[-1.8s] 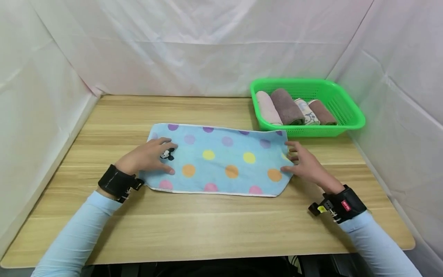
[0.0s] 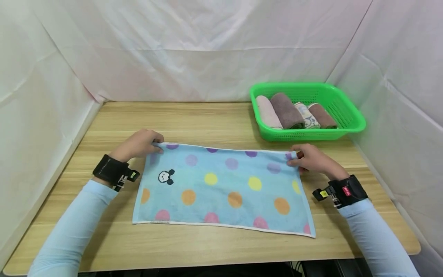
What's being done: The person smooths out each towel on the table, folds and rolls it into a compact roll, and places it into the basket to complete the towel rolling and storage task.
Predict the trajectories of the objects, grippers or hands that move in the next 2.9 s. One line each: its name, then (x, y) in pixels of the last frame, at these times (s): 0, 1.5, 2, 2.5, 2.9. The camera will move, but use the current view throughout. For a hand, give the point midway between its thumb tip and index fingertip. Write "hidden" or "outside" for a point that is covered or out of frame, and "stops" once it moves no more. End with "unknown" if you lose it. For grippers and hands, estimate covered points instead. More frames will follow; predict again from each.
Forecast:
light blue polka-dot towel with pastel striped reverse: (224, 187) (228, 155) (228, 156) (227, 157) (244, 162)
left hand: (159, 151) (156, 169) (162, 153) (164, 158) (178, 162)
right hand: (289, 160) (304, 162) (292, 149) (296, 151) (318, 150)

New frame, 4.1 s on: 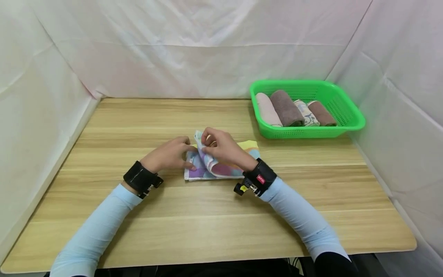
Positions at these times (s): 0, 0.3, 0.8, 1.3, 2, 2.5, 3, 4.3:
light blue polka-dot towel with pastel striped reverse: (221, 163) (222, 160) (223, 160) (222, 150) (225, 136) stops
left hand: (196, 162) (190, 159) (189, 146) (204, 152) (213, 160) (213, 157) (217, 149) (216, 147)
right hand: (203, 147) (196, 154) (231, 153) (228, 154) (226, 147) (227, 153) (229, 148) (233, 153)

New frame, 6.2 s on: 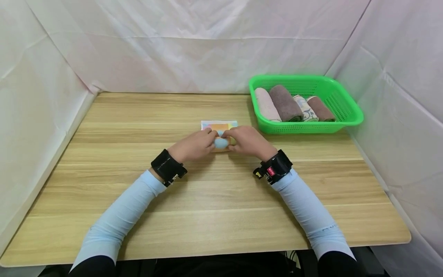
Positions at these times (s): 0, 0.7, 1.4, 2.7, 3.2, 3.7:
light blue polka-dot towel with pastel striped reverse: (221, 138) (223, 141) (222, 143) (229, 151) (236, 151) (232, 147)
left hand: (215, 142) (215, 148) (218, 140) (219, 137) (228, 131) (221, 130)

